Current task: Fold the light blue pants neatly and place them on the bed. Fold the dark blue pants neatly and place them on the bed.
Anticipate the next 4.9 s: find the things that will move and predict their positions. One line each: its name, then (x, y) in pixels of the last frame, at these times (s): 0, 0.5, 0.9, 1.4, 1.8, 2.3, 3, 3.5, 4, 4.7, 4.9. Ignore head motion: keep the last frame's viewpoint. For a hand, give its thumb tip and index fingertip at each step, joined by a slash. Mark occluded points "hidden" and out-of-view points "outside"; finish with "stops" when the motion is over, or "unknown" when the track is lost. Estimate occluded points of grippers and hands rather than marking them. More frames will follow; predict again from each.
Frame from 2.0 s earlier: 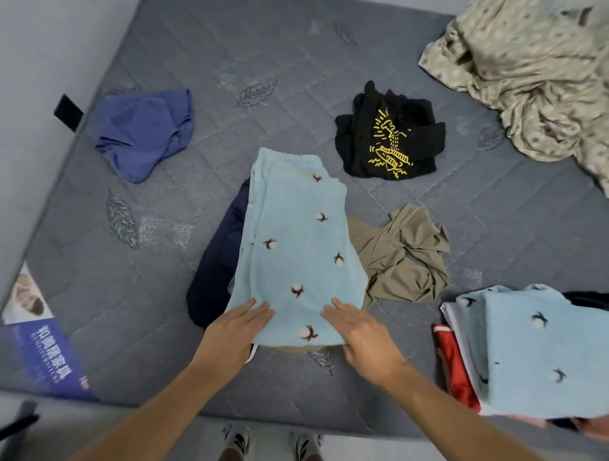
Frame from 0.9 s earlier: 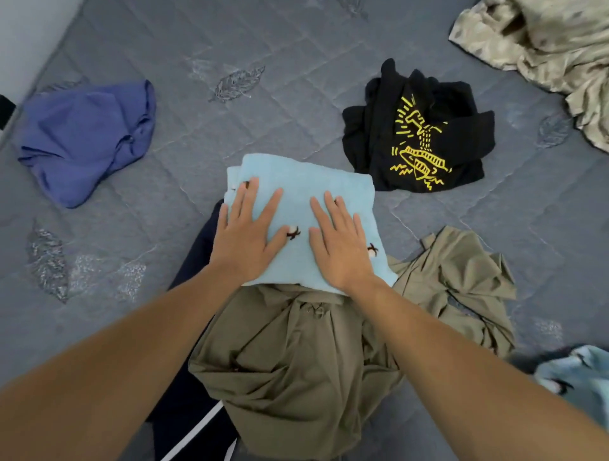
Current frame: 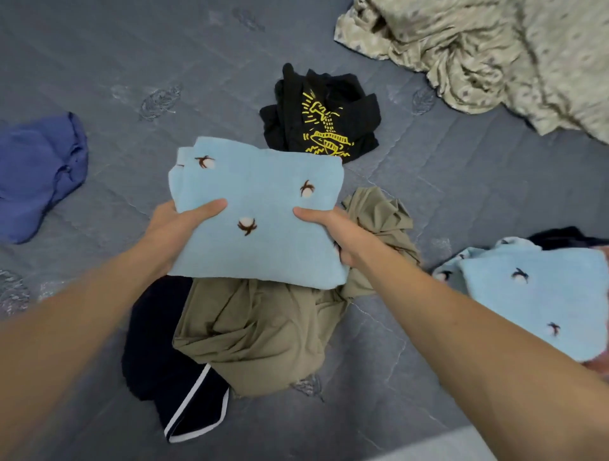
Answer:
light blue fleece pants: (259, 214) (526, 231) outside outside outside outside outside stops
left hand: (225, 201)/(217, 201) (525, 198)/(477, 166) outside outside outside outside outside outside outside unknown
right hand: (295, 215)/(295, 210) outside/(605, 237) outside outside outside outside outside outside outside unknown

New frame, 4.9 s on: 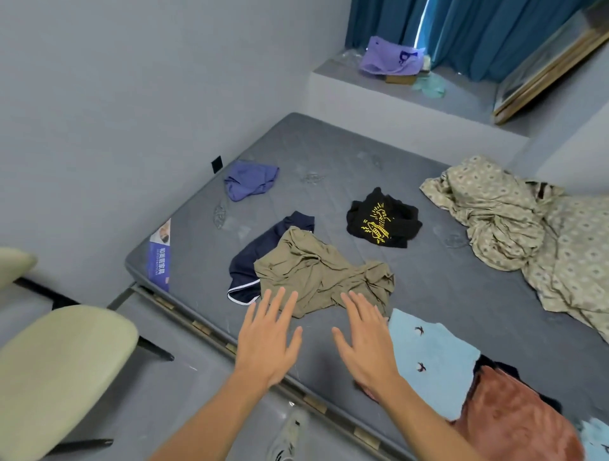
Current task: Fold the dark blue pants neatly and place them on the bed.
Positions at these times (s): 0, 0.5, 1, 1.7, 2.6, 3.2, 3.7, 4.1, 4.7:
navy pants with white stripes: (257, 253) (257, 253) (257, 253) (257, 253) (263, 262) (270, 245) (272, 175) (274, 94) (277, 18)
olive green garment: (319, 274) (319, 274) (319, 274) (338, 276) (343, 278) stops
left hand: (300, 325)/(293, 289) (261, 255)/(259, 243) (258, 258)/(260, 243) (274, 258)/(274, 238) (277, 218)/(278, 220) (281, 200)/(284, 193) (260, 123)/(261, 115) outside outside
right hand: (337, 325)/(345, 292) (280, 260)/(289, 240) (258, 261)/(264, 249) (313, 266)/(323, 255) (277, 228)/(280, 224) (288, 197)/(289, 200) (310, 146)/(312, 138) (343, 47)/(349, 38) outside

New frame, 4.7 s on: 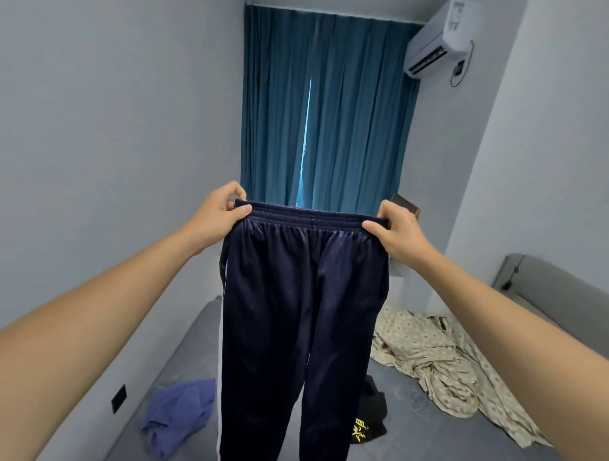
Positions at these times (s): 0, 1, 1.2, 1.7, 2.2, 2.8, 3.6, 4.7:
navy pants with white stripes: (303, 328) (264, 298) (264, 298) (264, 310) (263, 351) outside outside outside
left hand: (248, 206)/(244, 207) (278, 204)/(274, 192) (259, 199)/(266, 187) (245, 180)/(249, 162) (255, 233)/(257, 222) (278, 377)/(277, 347) (278, 443)/(277, 411) outside
right hand: (365, 220)/(383, 227) (293, 211)/(294, 192) (293, 230)/(297, 220) (298, 192)/(296, 184) (297, 222)/(293, 217) (350, 357)/(340, 345) (347, 417)/(336, 401) outside

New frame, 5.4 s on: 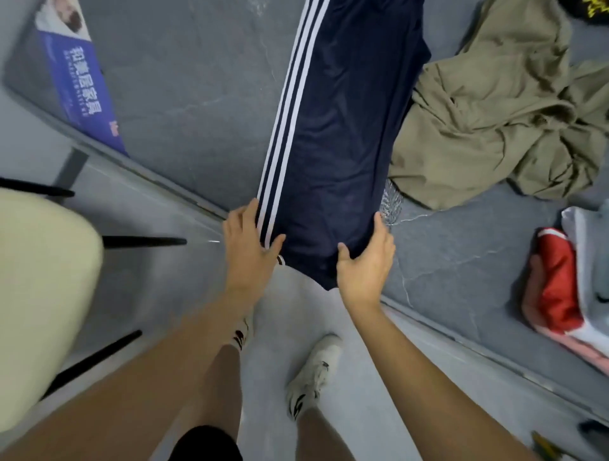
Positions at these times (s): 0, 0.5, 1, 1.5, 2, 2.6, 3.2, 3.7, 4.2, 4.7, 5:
navy pants with white stripes: (338, 119) (332, 154) (318, 215) (305, 256) (339, 202) (340, 77) (360, 45) (354, 61) stops
left hand: (280, 236)/(257, 202) (281, 285)/(274, 272) (259, 382)/(254, 362) (218, 449)/(224, 436) (231, 355)/(234, 351) outside/(286, 22) outside (316, 123)/(321, 84) (315, 146)/(323, 114) (362, 5)/outside outside
right hand: (339, 246)/(375, 216) (321, 307)/(326, 299) (304, 392)/(319, 369) outside (354, 379)/(356, 365) (410, 8)/outside outside (336, 143)/(347, 106) (339, 142)/(352, 105) (373, 1)/outside outside

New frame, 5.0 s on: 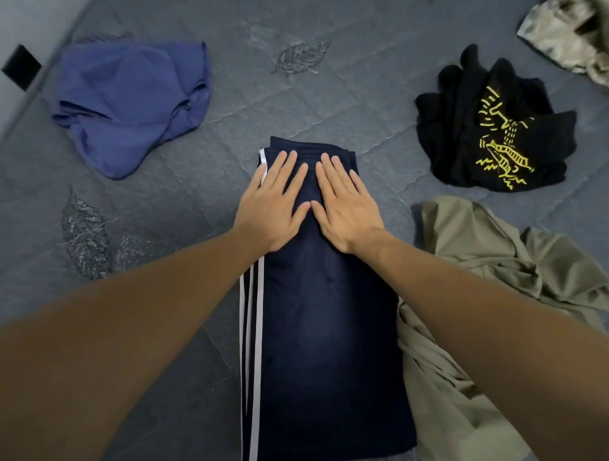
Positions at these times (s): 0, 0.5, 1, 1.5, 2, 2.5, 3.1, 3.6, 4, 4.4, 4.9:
navy pants with white stripes: (322, 304) (322, 304) (316, 282) (313, 377) (315, 361) (307, 312) (302, 311) (309, 333) outside hidden outside
left hand: (307, 201)/(299, 165) (304, 347)/(299, 299) (255, 445)/(289, 376) outside (244, 376)/(240, 353) (299, 320)/(302, 277) (263, 305)/(232, 293) (281, 308)/(267, 288) outside unknown
right hand: (317, 199)/(326, 164) (328, 322)/(332, 277) (378, 432)/(356, 367) outside (386, 354)/(383, 341) (331, 314)/(331, 268) (334, 290)/(373, 248) (338, 322)/(368, 274) outside unknown

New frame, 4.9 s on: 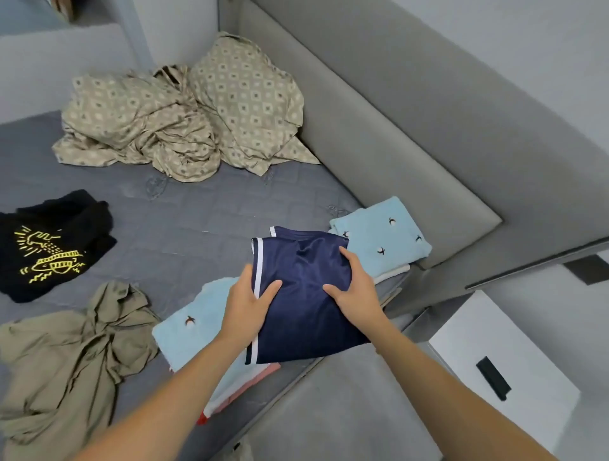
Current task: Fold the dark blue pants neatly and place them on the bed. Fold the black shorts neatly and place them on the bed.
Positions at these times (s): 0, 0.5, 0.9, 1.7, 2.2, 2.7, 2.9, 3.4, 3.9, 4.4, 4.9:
navy pants with white stripes: (304, 297) (302, 281) (303, 278) (303, 278) hidden hidden hidden hidden hidden hidden hidden
black shorts with yellow print: (52, 244) (52, 244) (52, 244) (52, 244) (52, 244) (52, 244) (47, 248) outside outside outside outside
left hand: (279, 277)/(267, 271) (292, 287)/(281, 262) (298, 286)/(288, 264) (20, 411)/(2, 394) (18, 376)/outside (36, 281)/(15, 271) (17, 288)/(15, 285) outside outside outside outside
right hand: (322, 284)/(339, 249) (316, 276)/(315, 253) (301, 274)/(294, 253) (64, 367)/(57, 339) (46, 341)/(47, 316) (42, 313)/(43, 278) (45, 310)/(45, 280) outside outside outside outside

